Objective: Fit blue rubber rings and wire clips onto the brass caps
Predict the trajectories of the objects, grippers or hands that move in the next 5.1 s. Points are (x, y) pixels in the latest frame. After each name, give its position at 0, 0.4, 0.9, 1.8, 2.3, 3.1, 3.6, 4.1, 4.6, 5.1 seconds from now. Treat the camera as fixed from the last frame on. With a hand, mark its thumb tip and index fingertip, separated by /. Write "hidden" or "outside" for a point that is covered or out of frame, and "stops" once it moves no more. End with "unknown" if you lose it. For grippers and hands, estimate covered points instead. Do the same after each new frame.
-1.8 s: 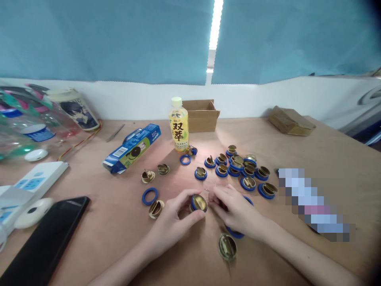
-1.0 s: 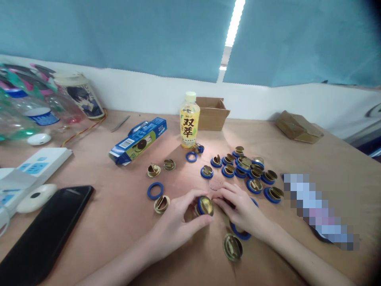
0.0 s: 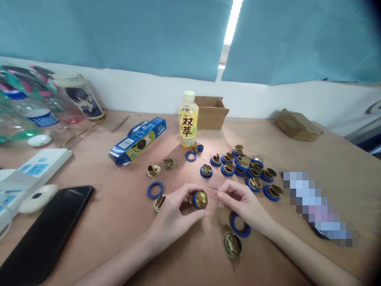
brass cap with blue ring: (200, 199) (199, 197) (199, 198) (202, 203) (204, 205) (205, 208) (205, 209) (206, 209) (205, 206) (205, 206)
left hand: (206, 213)/(204, 194) (206, 210)/(201, 192) (206, 210)/(200, 191) (209, 216)/(202, 199) (215, 221)/(207, 200) (215, 224)/(211, 202) (214, 221)/(211, 201) (215, 223)/(212, 202) (211, 214)/(215, 206) (212, 211)/(216, 208)
right hand: (216, 193)/(222, 202) (216, 195)/(214, 202) (216, 195)/(209, 197) (220, 193)/(212, 189) (214, 198)/(209, 196) (212, 199)/(214, 199) (211, 199)/(214, 201) (211, 200)/(214, 201) (210, 196)/(213, 198) (211, 197)/(213, 197)

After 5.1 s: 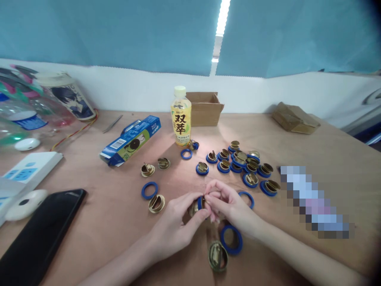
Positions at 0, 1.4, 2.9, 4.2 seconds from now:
left hand: (207, 210)/(211, 206) (203, 203)/(207, 198) (200, 206)/(206, 190) (201, 207)/(206, 190)
right hand: (205, 196)/(208, 196) (207, 194)/(206, 192) (204, 196)/(210, 203) (204, 197)/(209, 201)

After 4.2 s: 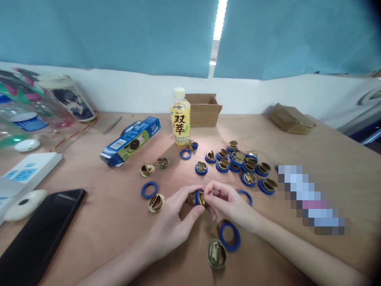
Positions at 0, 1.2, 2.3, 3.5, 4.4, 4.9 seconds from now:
brass cap with blue ring: (199, 199) (202, 205) (194, 203) (216, 183) (214, 181) (215, 180)
brass cap: (156, 203) (156, 203) (156, 203) hidden hidden (170, 202)
left hand: (200, 205)/(204, 189) (205, 216)/(212, 196) (197, 205)/(204, 194) (182, 194)/(189, 192) (179, 193)/(188, 191) (177, 197)/(182, 192)
right hand: (203, 195)/(207, 199) (203, 202)/(208, 195) (201, 205)/(206, 199) (221, 175)/(226, 180) (217, 183)/(218, 185) (212, 220)/(213, 212)

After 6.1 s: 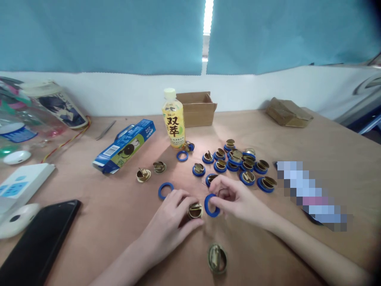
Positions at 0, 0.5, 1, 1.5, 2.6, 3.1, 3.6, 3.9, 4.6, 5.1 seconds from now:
brass cap: (195, 210) (193, 210) (193, 206) (193, 209) (195, 204) (193, 200) (196, 200) (197, 202) (197, 204) (198, 205)
blue rubber ring: (212, 205) (198, 199) (193, 205) (192, 210) (196, 205) (193, 200) (196, 199) (197, 200) stops
left hand: (200, 218)/(201, 205) (198, 215)/(197, 195) (193, 212)/(199, 199) (194, 216)/(199, 197) (194, 211)/(197, 194) (197, 210)/(196, 189) (196, 204)/(199, 189) (196, 205)/(202, 190) (196, 204)/(203, 192) (196, 204)/(202, 194)
right hand: (209, 201)/(214, 195) (205, 208)/(198, 203) (205, 212)/(197, 205) (204, 213)/(194, 207) (206, 216)/(194, 199) (208, 215)/(194, 201) (212, 206)/(202, 193) (208, 204)/(200, 197) stops

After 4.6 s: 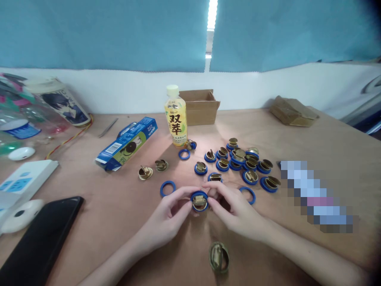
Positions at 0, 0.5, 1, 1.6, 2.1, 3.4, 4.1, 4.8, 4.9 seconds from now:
left hand: (198, 203)/(205, 191) (198, 203)/(204, 193) (198, 204)/(205, 194) (199, 203)/(206, 196) (198, 208)/(207, 199) stops
right hand: (209, 201)/(202, 193) (209, 203)/(202, 194) (209, 202)/(202, 195) (210, 202)/(203, 196) (210, 205)/(202, 198) stops

